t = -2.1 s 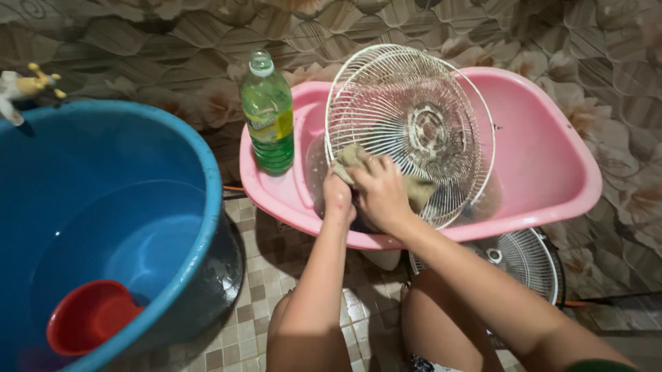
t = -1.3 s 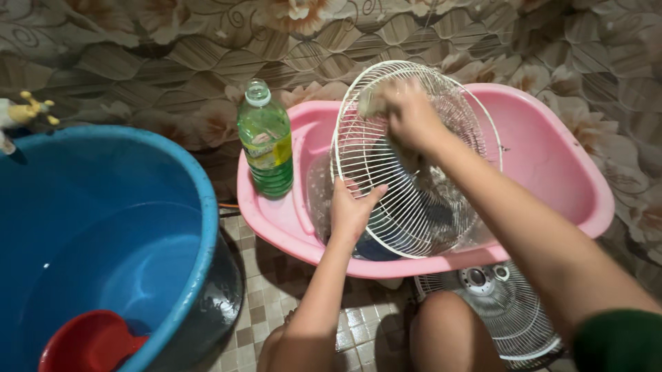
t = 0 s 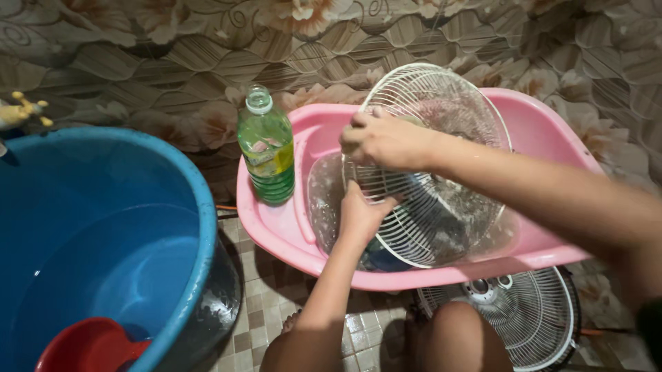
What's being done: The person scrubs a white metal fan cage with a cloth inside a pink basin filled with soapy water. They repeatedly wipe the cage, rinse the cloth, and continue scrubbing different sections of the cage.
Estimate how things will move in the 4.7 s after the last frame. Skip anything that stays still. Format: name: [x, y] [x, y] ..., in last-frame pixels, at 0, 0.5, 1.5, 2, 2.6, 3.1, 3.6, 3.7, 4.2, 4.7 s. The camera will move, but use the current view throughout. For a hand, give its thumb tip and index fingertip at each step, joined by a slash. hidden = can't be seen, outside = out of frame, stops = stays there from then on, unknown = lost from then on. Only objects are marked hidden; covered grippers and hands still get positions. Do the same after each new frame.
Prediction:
grey-green cloth: [378, 163] [413, 156] [404, 103] [420, 127] [445, 160] [420, 165] [400, 158] [429, 170] [422, 181] [425, 190]
left hand: [400, 195]/[372, 185] [396, 197]/[372, 185] [399, 200]/[368, 187] [398, 201]/[371, 186] [391, 199]/[366, 184] [390, 202]/[364, 189] [389, 206]/[370, 183] [371, 189]/[369, 189] [354, 187]/[374, 180] [359, 197]/[385, 190]
right hand: [368, 145]/[361, 148] [371, 156]/[360, 150] [375, 124]/[363, 113] [374, 109]/[359, 103] [436, 172]/[430, 156] [421, 183]/[410, 168] [402, 180]/[381, 167] [438, 186]/[424, 166] [391, 189]/[387, 165] [426, 179]/[433, 158]

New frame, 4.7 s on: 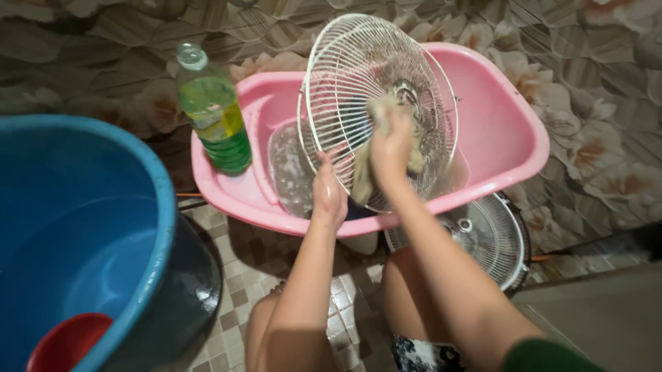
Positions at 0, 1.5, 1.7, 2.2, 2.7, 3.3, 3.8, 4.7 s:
grey-green cloth: [381, 139] [377, 144] [406, 166] [372, 146] [369, 134] [342, 104] [343, 105] [338, 110]
left hand: [319, 154]/[344, 146] [287, 162]/[335, 146] [320, 150]/[350, 151] [321, 151]/[347, 156] [318, 153]/[341, 152] [325, 154]/[338, 151] [327, 161]/[337, 153] [325, 157]/[336, 160]
right hand: [380, 128]/[384, 107] [340, 186]/[330, 171] [394, 169]/[386, 154] [383, 124]/[386, 107] [371, 113]/[376, 93] [361, 62]/[360, 40] [309, 88]/[307, 74] [327, 99]/[318, 89]

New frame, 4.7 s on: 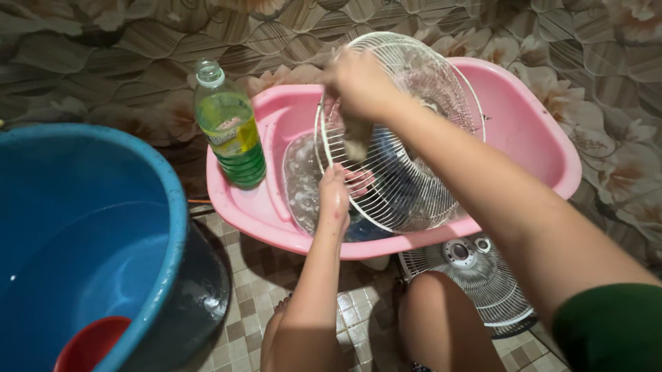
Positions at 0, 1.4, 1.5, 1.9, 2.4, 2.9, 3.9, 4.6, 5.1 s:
white wire fan cage: [398, 132] [405, 129] [405, 133] [397, 138] [394, 139] [392, 137] [395, 140] [415, 152] [402, 144]
grey-green cloth: [354, 122] [415, 158] [396, 181] [405, 166] [396, 162] [396, 156] [450, 156] [423, 184] [389, 162]
left hand: [338, 168]/[348, 172] [338, 166]/[358, 165] [337, 167]/[358, 162] [329, 175]/[345, 175] [325, 178]/[341, 186] [325, 176]/[339, 174] [341, 158]/[364, 136] [328, 171]/[350, 162] [324, 168]/[344, 148]
right hand: [343, 110]/[335, 101] [397, 157]/[415, 144] [379, 182]/[386, 162] [403, 138]/[405, 126] [394, 140]/[391, 125] [398, 141]/[397, 125] [455, 138]/[483, 122] [386, 186]/[367, 168] [386, 145]/[382, 115]

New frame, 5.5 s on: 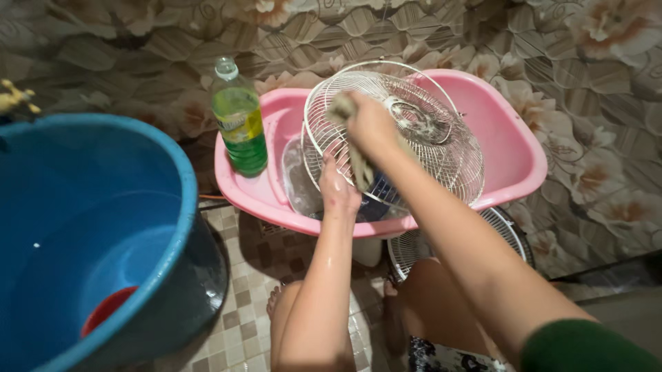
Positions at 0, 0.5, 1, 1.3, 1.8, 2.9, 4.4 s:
white wire fan cage: [393, 141] [401, 141] [434, 153] [408, 154] [390, 132] [377, 127] [374, 124]
grey-green cloth: [352, 134] [346, 132] [433, 180] [471, 154] [379, 147] [391, 147] [372, 124]
left hand: [326, 153]/[342, 141] [333, 161]/[345, 159] [338, 160]/[356, 168] [333, 146]/[344, 139] [341, 145]/[353, 127] [339, 136]/[339, 126] [337, 143]/[337, 143]
right hand: [353, 119]/[346, 97] [340, 115]/[325, 100] [418, 207]/[400, 201] [480, 145]/[468, 114] [393, 145]/[384, 117] [395, 135]/[383, 116] [368, 145]/[349, 130]

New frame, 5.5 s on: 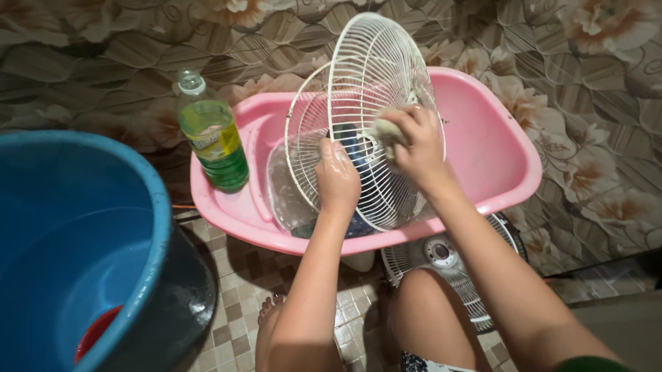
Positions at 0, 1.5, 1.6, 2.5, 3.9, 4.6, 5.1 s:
grey-green cloth: [391, 134] [372, 117] [385, 120] [369, 105] [369, 154] [388, 118] [388, 124]
left hand: [337, 144]/[338, 147] [340, 145]/[340, 145] [339, 145]/[340, 145] [338, 141]/[337, 144] [329, 143]/[332, 148] [338, 149]/[341, 156] [348, 154]/[347, 158]
right hand: [379, 135]/[368, 109] [373, 121]/[363, 96] [376, 119]/[366, 95] [358, 112]/[360, 85] [334, 116]/[325, 106] [381, 108]/[379, 84] [375, 110]/[378, 89]

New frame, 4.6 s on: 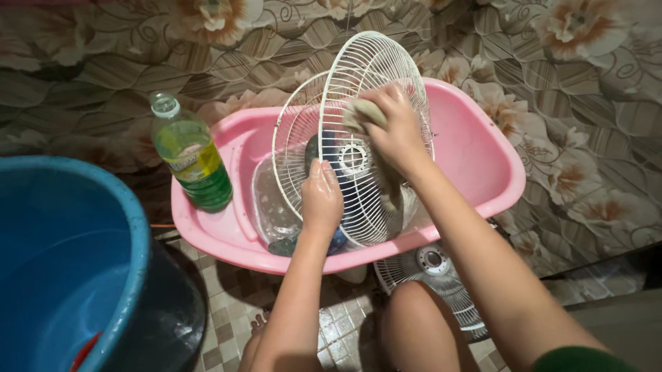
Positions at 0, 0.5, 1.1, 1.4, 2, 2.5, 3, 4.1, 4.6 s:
grey-green cloth: [372, 132] [371, 138] [356, 165] [353, 148] [363, 150] [343, 105] [362, 100] [347, 142] [349, 162]
left hand: [325, 164]/[329, 169] [335, 168]/[335, 171] [323, 170]/[325, 171] [325, 167]/[327, 170] [325, 164]/[327, 168] [321, 162]/[324, 167] [326, 165]/[329, 171] [305, 153]/[310, 151] [314, 156]/[320, 155]
right hand: [365, 123]/[362, 100] [358, 125]/[360, 105] [363, 175]/[359, 155] [351, 149]/[355, 134] [354, 137]/[351, 115] [343, 95]/[340, 73] [357, 95]/[361, 74] [339, 149]/[328, 128] [352, 163]/[337, 140]

